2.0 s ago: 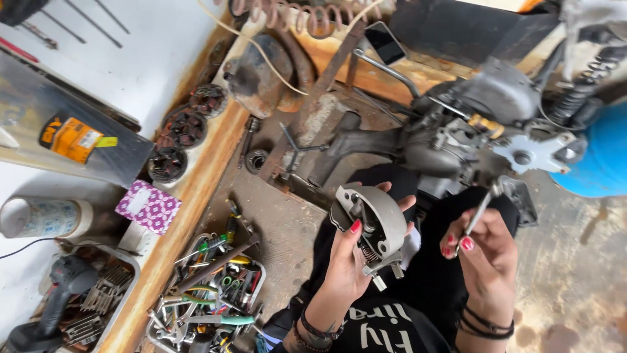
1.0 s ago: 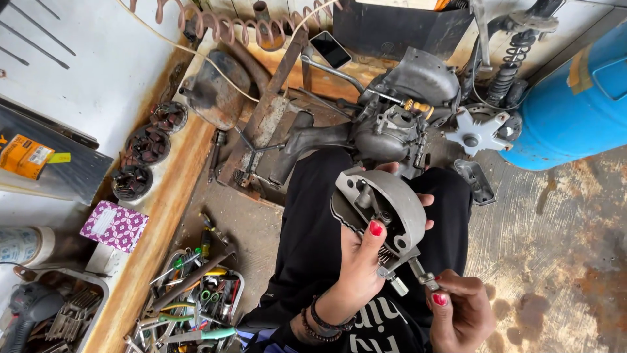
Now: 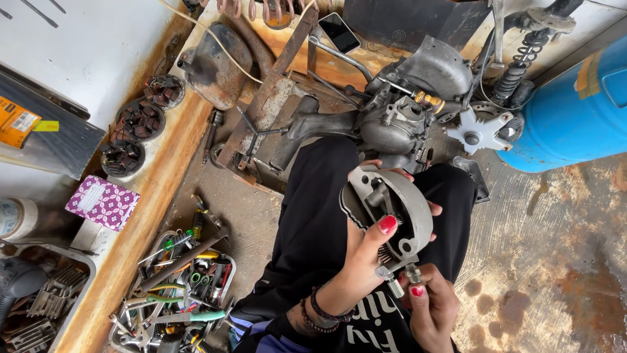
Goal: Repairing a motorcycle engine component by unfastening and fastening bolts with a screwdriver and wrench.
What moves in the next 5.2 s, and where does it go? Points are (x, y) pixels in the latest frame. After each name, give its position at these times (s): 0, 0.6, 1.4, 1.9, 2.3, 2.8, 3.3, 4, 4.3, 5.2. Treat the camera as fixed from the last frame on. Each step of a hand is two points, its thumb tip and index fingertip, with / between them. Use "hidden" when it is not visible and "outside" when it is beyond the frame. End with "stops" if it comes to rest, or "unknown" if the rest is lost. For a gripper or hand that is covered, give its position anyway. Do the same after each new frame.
grey metal gear selector housing: (388, 214) (379, 210) (376, 224) (395, 229) (392, 227) (392, 244) (389, 241) (389, 274) (387, 282) (382, 301)
silver combination wrench: (414, 277) (404, 269) (395, 280) (408, 290) (420, 283) (439, 298) (436, 264) (435, 275) (435, 271) (449, 274)
left hand: (395, 220)/(385, 168) (364, 185)/(383, 168) (350, 174)/(379, 186) (380, 181)/(403, 194) (372, 181)/(385, 168) (397, 289)/(399, 190) (410, 256)/(394, 214) (391, 256)/(411, 265) (399, 257)/(410, 265) (401, 264)/(411, 296)
right hand: (416, 283)/(403, 289) (411, 273)/(406, 283) (403, 280)/(399, 281) (414, 293)/(415, 297) (428, 283)/(426, 284) (455, 314)/(436, 289) (446, 270)/(447, 268) (442, 280)/(459, 286) (431, 281)/(452, 281) (448, 244)/(451, 258)

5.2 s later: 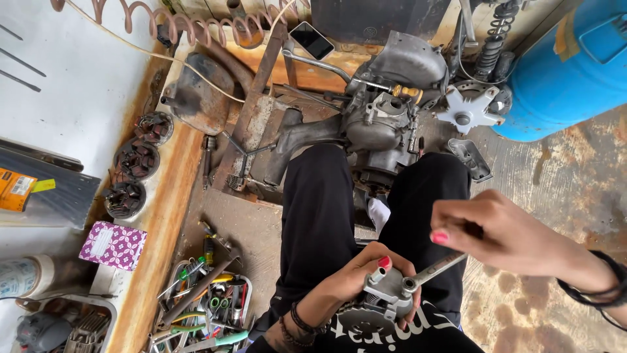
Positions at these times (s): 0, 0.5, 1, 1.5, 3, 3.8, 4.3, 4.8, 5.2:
grey metal gear selector housing: (380, 302) (402, 288) (379, 293) (399, 237) (391, 264) (389, 262) (376, 239) (396, 272) (372, 263)
silver combination wrench: (441, 266) (423, 231) (416, 234) (406, 237) (449, 214) (449, 226) (427, 234) (400, 244) (395, 211)
left hand: (393, 264)/(409, 293) (420, 255)/(426, 275) (402, 243)/(409, 242) (386, 225)/(397, 231) (386, 245)/(401, 244) (387, 252)/(392, 237) (383, 239)/(395, 239) (390, 262)/(398, 248) (371, 243)/(390, 247)
right hand: (434, 236)/(442, 249) (377, 179)/(387, 173) (346, 243)/(346, 241) (386, 289)/(368, 270) (467, 173)/(476, 170) (470, 189)/(473, 195) (350, 283)/(343, 269) (369, 233)/(374, 220) (389, 167)/(384, 170)

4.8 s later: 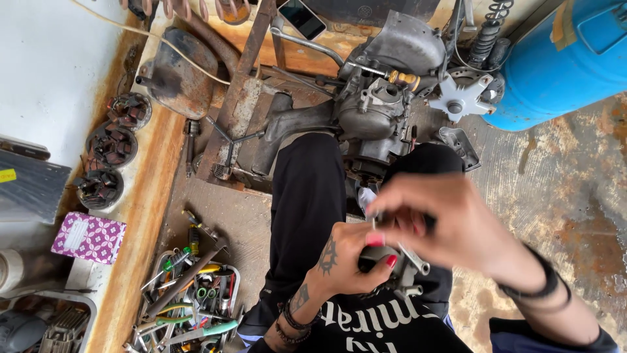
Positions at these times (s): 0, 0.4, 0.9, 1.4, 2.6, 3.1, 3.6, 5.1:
grey metal gear selector housing: (394, 272) (370, 262) (374, 261) (350, 226) (355, 47) (357, 42) (349, 39) (312, 85)
silver combination wrench: (404, 247) (396, 209) (435, 216) (431, 222) (425, 15) (427, 21) (420, 16) hidden
left hand: (389, 262)/(396, 246) (369, 243)/(388, 245) (374, 239)/(389, 244) (335, 190)/(368, 201) (342, 20)/(364, 28) (349, 14)/(368, 25) (341, 12)/(363, 24) (288, 78)/(322, 59)
right hand: (370, 234)/(376, 221) (392, 162)/(385, 164) (430, 163)/(420, 172) (422, 200)/(404, 179) (411, 24)/(395, 9) (419, 29)/(428, 13) (418, 21)/(413, 4) (317, 28)/(313, 15)

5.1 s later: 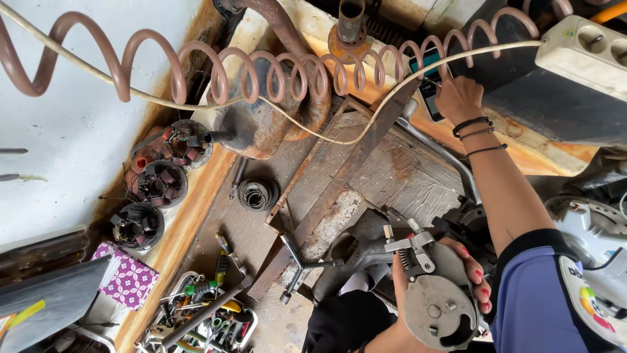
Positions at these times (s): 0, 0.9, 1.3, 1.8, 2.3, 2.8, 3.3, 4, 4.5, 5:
grey metal gear selector housing: (435, 294) (431, 275) (453, 313) outside outside outside outside outside outside outside
silver combination wrench: hidden hidden (597, 167) outside outside outside outside outside outside outside
left hand: (401, 250)/(462, 255) (398, 240)/(461, 244) (431, 257)/(492, 289) outside outside outside outside outside outside outside
right hand: (441, 89)/(443, 67) (457, 87)/(479, 97) (610, 185)/(587, 182) outside outside outside outside outside outside outside

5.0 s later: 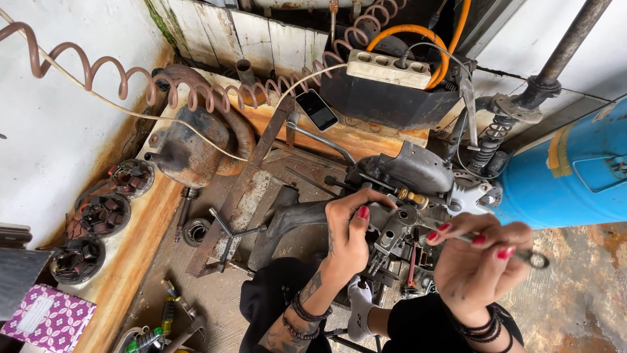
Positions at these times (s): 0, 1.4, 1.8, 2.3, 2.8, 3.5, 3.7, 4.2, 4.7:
grey metal gear selector housing: (391, 231) (387, 258) (414, 263) (407, 261) (396, 258) (411, 262) (397, 255) (412, 265) (383, 247)
silver combination wrench: (480, 240) (482, 241) (477, 220) (495, 259) (486, 230) (487, 245) (497, 276) (476, 217) (486, 240)
left hand: (366, 210)/(394, 212) (392, 225)/(414, 236) (420, 236)/(397, 256) (416, 229)/(414, 252) (396, 224)/(416, 236) (423, 232)/(401, 256) (403, 217)/(416, 238) (420, 234)/(415, 261) (388, 209)/(405, 226)
right hand: (504, 243)/(484, 242) (529, 244)/(524, 240) (485, 196)/(476, 173) (508, 271)/(526, 233) (579, 219)/(547, 216) (468, 249)/(479, 228) (526, 300)/(525, 294) (495, 184)/(468, 160) (530, 241)/(542, 229)

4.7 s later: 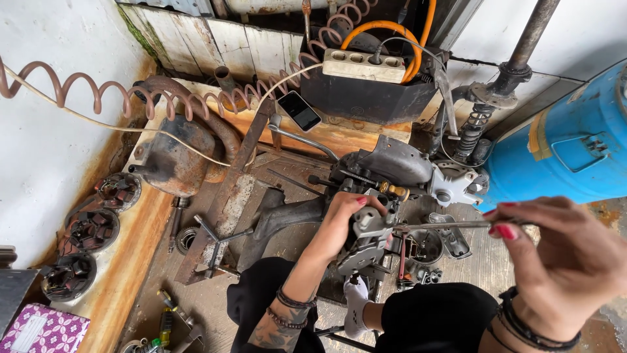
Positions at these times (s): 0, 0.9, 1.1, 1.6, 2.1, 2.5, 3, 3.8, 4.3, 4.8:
grey metal gear selector housing: (364, 241) (372, 246) (373, 246) (376, 243) (371, 266) (363, 270) (342, 273) (344, 260) (332, 263) (333, 259)
silver combination wrench: (456, 226) (414, 214) (429, 213) (456, 257) (407, 307) (410, 309) (395, 309) (388, 296) (400, 301) (377, 301)
left hand: (368, 204)/(385, 219) (372, 207)/(394, 226) (371, 205)/(394, 224) (371, 216)/(392, 230) (366, 233)/(384, 251) (358, 239)/(373, 250) (344, 244)/(360, 262) (338, 240)/(348, 248) (336, 238)/(351, 252) (329, 237)/(344, 243)
right hand: (496, 223)/(507, 210) (402, 220)/(399, 202) (443, 193)/(418, 187) (485, 265)/(484, 267) (411, 316)/(407, 299) (404, 318)/(409, 306) (390, 312)/(396, 310) (380, 293)/(387, 293) (389, 299)/(396, 299) (373, 299)/(381, 299)

